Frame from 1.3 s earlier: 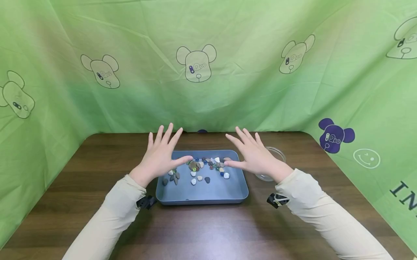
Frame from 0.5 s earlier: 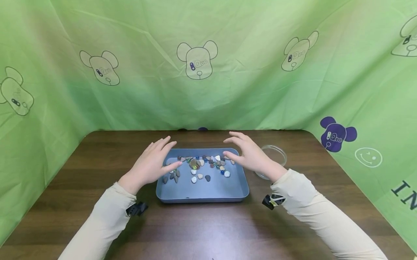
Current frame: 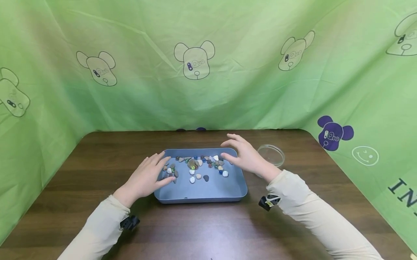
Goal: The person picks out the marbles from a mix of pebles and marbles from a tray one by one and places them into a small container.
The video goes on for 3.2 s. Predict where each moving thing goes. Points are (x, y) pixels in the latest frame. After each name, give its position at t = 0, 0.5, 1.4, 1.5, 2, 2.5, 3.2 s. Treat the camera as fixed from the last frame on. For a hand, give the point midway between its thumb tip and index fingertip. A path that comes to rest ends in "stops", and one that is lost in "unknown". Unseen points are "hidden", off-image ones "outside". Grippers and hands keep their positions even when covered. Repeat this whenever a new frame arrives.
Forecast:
right hand: (232, 151) (230, 150) (225, 152) (224, 153) (223, 152) (220, 148) (219, 157)

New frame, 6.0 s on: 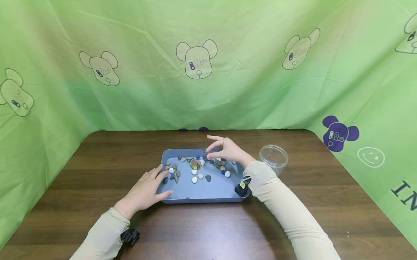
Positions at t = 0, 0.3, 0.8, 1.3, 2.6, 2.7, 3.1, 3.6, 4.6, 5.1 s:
clear glass marble: (207, 154) (208, 150) (209, 148) (213, 147) (233, 146) (235, 145) (247, 144) (259, 144) (270, 148) (269, 150)
right hand: (218, 155) (219, 151) (219, 149) (225, 147) (244, 147) (247, 147) (258, 144) (269, 145) (281, 148) (281, 149)

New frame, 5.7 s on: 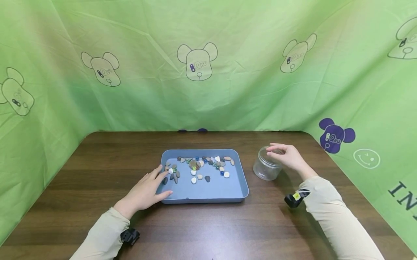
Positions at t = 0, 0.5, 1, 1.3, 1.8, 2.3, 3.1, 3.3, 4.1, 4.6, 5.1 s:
right hand: (278, 152) (277, 146) (265, 142) (255, 144) (243, 144) (235, 144) (228, 151) (227, 156) (231, 163) (232, 169) (232, 172)

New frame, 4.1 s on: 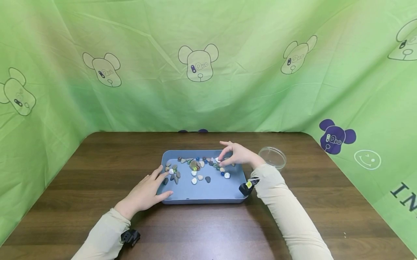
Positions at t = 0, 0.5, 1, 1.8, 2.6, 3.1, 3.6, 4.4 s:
blue glass marble: (222, 174) (222, 174) (221, 173) (221, 173) (219, 163) (219, 157) (221, 151) (226, 148)
right hand: (231, 163) (233, 169) (233, 172) (233, 172) (231, 164) (232, 158) (234, 153) (238, 149)

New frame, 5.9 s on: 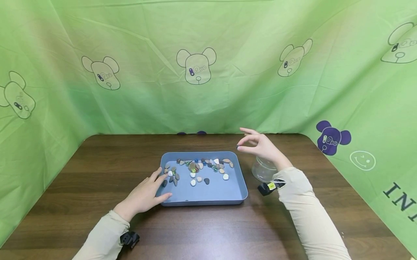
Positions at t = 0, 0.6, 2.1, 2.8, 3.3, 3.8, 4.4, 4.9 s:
blue glass marble: (238, 147) (247, 146) (263, 152) hidden hidden hidden hidden hidden
right hand: (249, 147) (260, 146) (275, 151) (274, 152) (272, 147) (265, 145) (251, 147) (242, 149)

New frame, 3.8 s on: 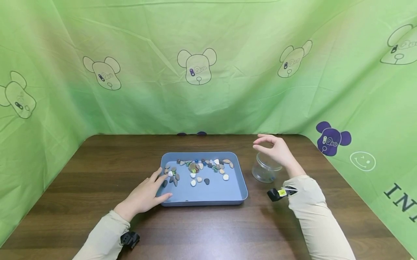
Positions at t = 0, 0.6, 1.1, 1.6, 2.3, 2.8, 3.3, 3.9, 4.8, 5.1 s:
right hand: (265, 145) (252, 147) (243, 149) (235, 150) (229, 153) (228, 157) (228, 165) (227, 168) stops

